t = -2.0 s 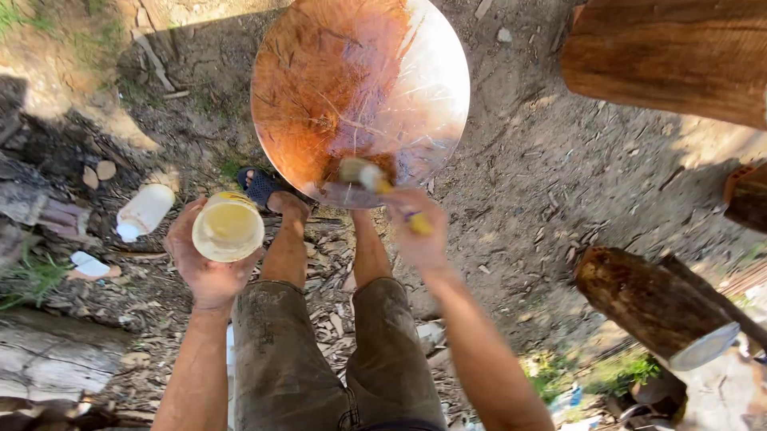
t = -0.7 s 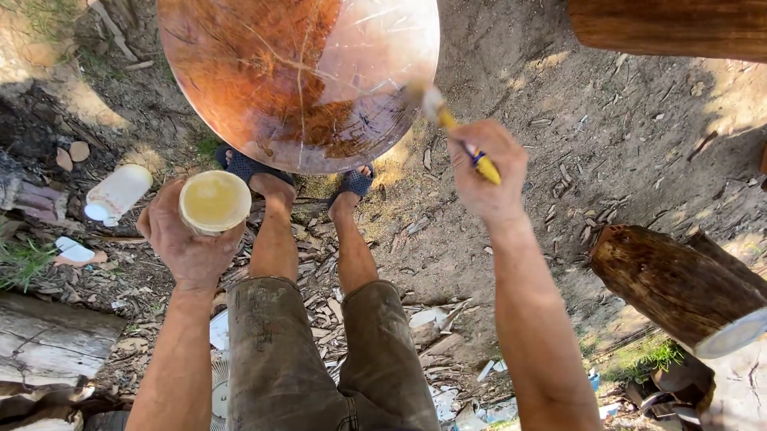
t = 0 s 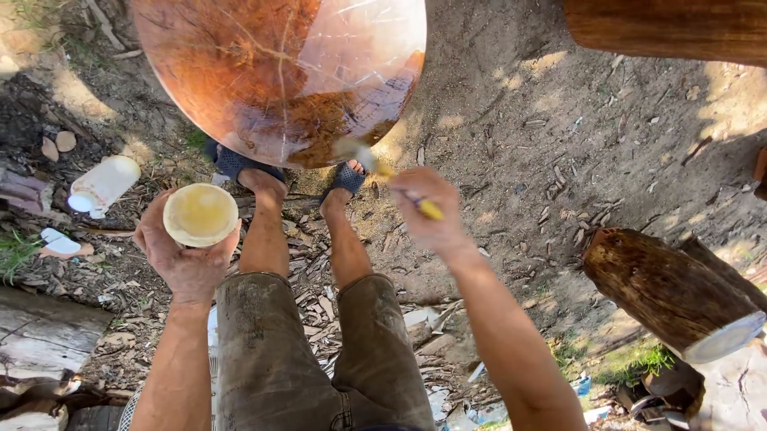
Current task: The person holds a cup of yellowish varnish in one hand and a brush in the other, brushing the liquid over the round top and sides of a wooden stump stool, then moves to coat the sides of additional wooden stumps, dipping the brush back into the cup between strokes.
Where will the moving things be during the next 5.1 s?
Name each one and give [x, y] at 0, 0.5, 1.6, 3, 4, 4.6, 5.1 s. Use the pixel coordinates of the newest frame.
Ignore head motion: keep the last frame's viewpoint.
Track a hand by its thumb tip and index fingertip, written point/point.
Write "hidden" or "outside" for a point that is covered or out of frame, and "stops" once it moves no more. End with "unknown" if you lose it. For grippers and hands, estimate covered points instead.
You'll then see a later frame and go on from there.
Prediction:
plastic cup with yellow label: [200, 215] [202, 214] [188, 194] [162, 200] [172, 209] [199, 204] [207, 213]
yellow-handled paintbrush: [387, 176] [342, 217] [509, 126] [339, 158] [411, 84] [425, 50] [379, 125]
left hand: [234, 222]/[180, 197] [239, 216]/[171, 194] [223, 205]/[158, 177] [212, 208]/[119, 181] [216, 221]/[130, 192] [240, 219]/[163, 186] [248, 225]/[178, 196]
right hand: [393, 192]/[393, 186] [347, 255]/[337, 234] [495, 141]/[502, 149] [345, 179]/[342, 171] [423, 98]/[429, 98] [433, 60]/[447, 71] [397, 139]/[382, 137]

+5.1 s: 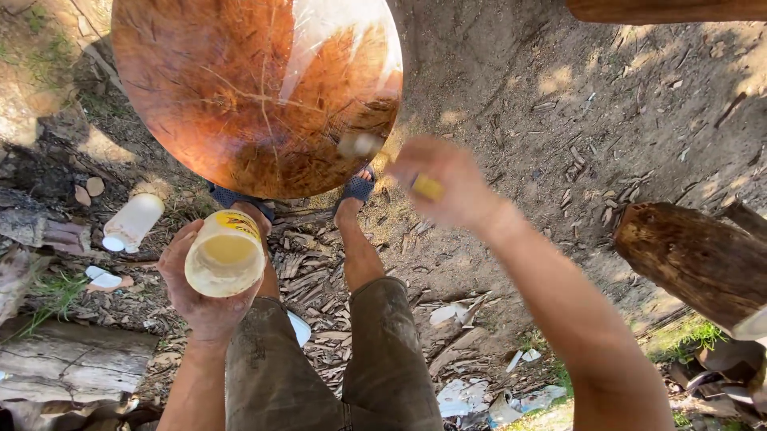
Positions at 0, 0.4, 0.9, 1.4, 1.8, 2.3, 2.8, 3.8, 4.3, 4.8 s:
plastic cup with yellow label: [226, 253] [234, 253] [230, 247] [221, 246] [230, 246] [316, 225] [285, 224] [217, 257] [207, 262] [210, 236]
yellow-handled paintbrush: [388, 164] [385, 136] [428, 79] [388, 154] [330, 222] [354, 251] [390, 205] [413, 71] [386, 156] [428, 241]
left hand: [264, 261]/[200, 239] [268, 252]/[212, 237] [248, 257]/[198, 237] [268, 250]/[188, 233] [265, 243]/[207, 229] [330, 242]/[292, 209] [295, 245]/[251, 210] [238, 245]/[198, 237] [250, 259]/[177, 246] [247, 243]/[171, 206]
right hand: [407, 177]/[391, 175] [408, 184]/[384, 168] [423, 110]/[416, 106] [406, 170]/[397, 168] [345, 253]/[331, 238] [356, 262]/[359, 258] [402, 220]/[409, 213] [407, 95]/[417, 95] [398, 163]/[406, 168] [445, 267]/[441, 266]

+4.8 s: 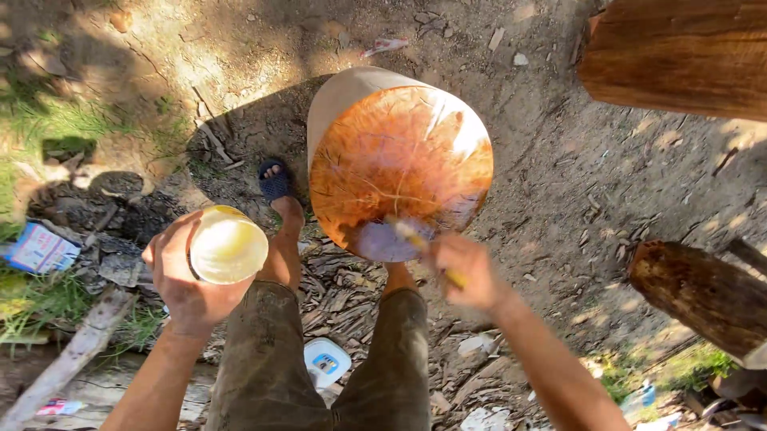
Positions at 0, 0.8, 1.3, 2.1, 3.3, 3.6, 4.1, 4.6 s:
plastic cup with yellow label: [226, 245] [246, 226] [410, 236] [481, 277] [489, 305] [486, 322] [475, 323] [495, 283]
yellow-handled paintbrush: [422, 245] [472, 241] [512, 353] [505, 308] [493, 327] [501, 413] [499, 400] [523, 331]
left hand: [258, 253]/[194, 221] [281, 248]/[218, 206] [402, 260]/[424, 207] [460, 300]/[504, 254] [473, 319]/[507, 287] [475, 335]/[498, 307] [453, 323]/[501, 313] [477, 306]/[509, 263]
right hand: [441, 269]/[435, 267] [459, 244]/[463, 242] [497, 352]/[505, 353] [474, 329]/[495, 320] [468, 346]/[488, 339] [488, 420]/[509, 425] [487, 408]/[505, 409] [519, 343]/[522, 341]

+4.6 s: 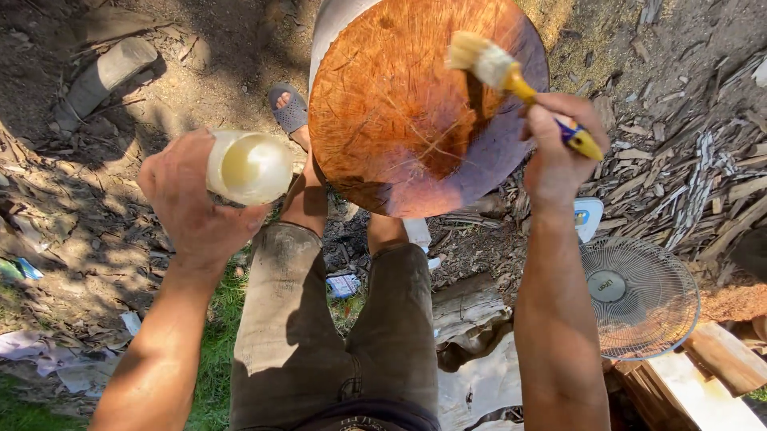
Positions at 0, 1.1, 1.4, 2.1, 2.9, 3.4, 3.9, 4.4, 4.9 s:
plastic cup with yellow label: [249, 166] [214, 170] [210, 177] [244, 172] [234, 171] [258, 185] [250, 184] [259, 183] [275, 186]
yellow-handled paintbrush: [524, 92] [345, 164] [396, 150] [456, 108] [576, 107] [457, 181] [428, 175] [619, 116] [506, 232]
left hand: [275, 199]/[217, 143] [220, 176]/[179, 141] [218, 179]/[182, 150] [274, 202]/[200, 143] [277, 180]/[216, 141] [290, 218]/[243, 156] [288, 201]/[231, 157] [280, 209]/[234, 153] [293, 221]/[260, 164]
right hand: [536, 114]/[541, 105] [355, 217]/[341, 197] [410, 172]/[397, 168] [456, 133]/[461, 127] [580, 128]/[572, 128] [466, 194]/[464, 189] [443, 190]/[439, 186] [613, 99]/[608, 102] [497, 258]/[500, 240]

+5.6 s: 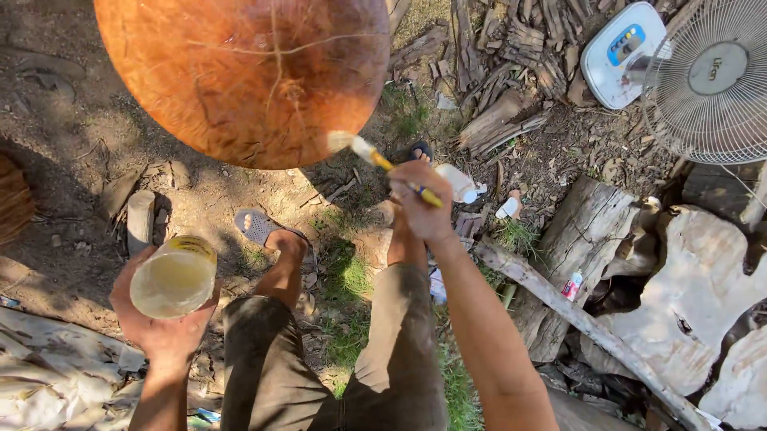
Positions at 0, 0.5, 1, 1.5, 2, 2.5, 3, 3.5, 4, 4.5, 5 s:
plastic cup with yellow label: [175, 278] [131, 279] [119, 246] [125, 218] [301, 258] [355, 162] [329, 166] [287, 251] [344, 261] [342, 251] [346, 253]
yellow-handled paintbrush: [386, 165] [317, 169] outside outside [208, 67] [195, 54] [323, 180] [192, 168] [201, 205] [212, 120] [249, 46]
left hand: [212, 281]/[172, 255] [196, 265]/[89, 272] [185, 228]/[59, 244] [183, 185]/[78, 217] [314, 211]/[287, 269] [379, 134]/[341, 190] [356, 152]/[316, 193] [320, 226]/[296, 271] [362, 244]/[350, 276] [365, 227]/[352, 266] [369, 233]/[351, 269]
right hand: [391, 184]/[389, 178] [337, 192]/[324, 183] outside outside [237, 59]/[206, 73] [212, 28]/[182, 41] [330, 178]/[321, 182] [223, 152]/[219, 161] [237, 171]/[244, 187] [229, 93]/[233, 100] [249, 20]/[256, 38]

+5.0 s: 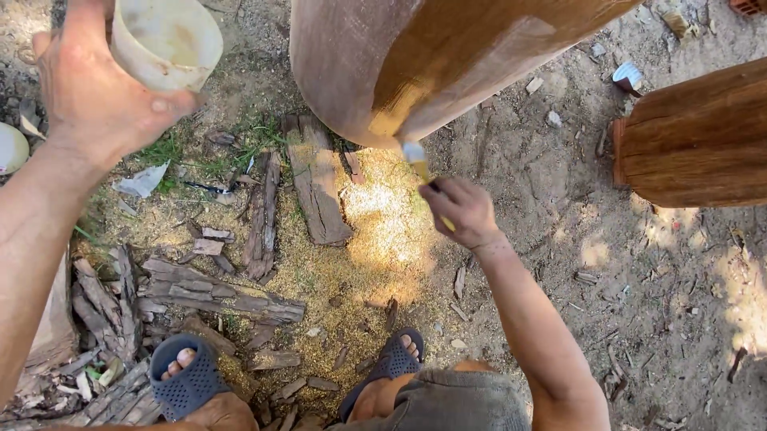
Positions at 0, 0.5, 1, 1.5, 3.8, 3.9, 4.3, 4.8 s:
plastic cup with yellow label: [165, 41] [147, 55] [161, 62] [164, 70] hidden [67, 126] [227, 145] [319, 192]
yellow-handled paintbrush: [425, 177] [404, 182] [462, 131] [413, 164] [372, 171] [371, 161] [455, 130] [428, 225]
left hand: [170, 97]/[129, 18] [164, 113]/[111, 35] [155, 109]/[122, 52] [173, 112]/[140, 64] unknown
right hand: [434, 191]/[427, 187] [404, 208]/[398, 196] [448, 175]/[443, 165] [406, 189]/[401, 186] [381, 173]/[380, 172] [384, 169]/[383, 168] [461, 168]/[460, 161] [447, 220]/[448, 231]

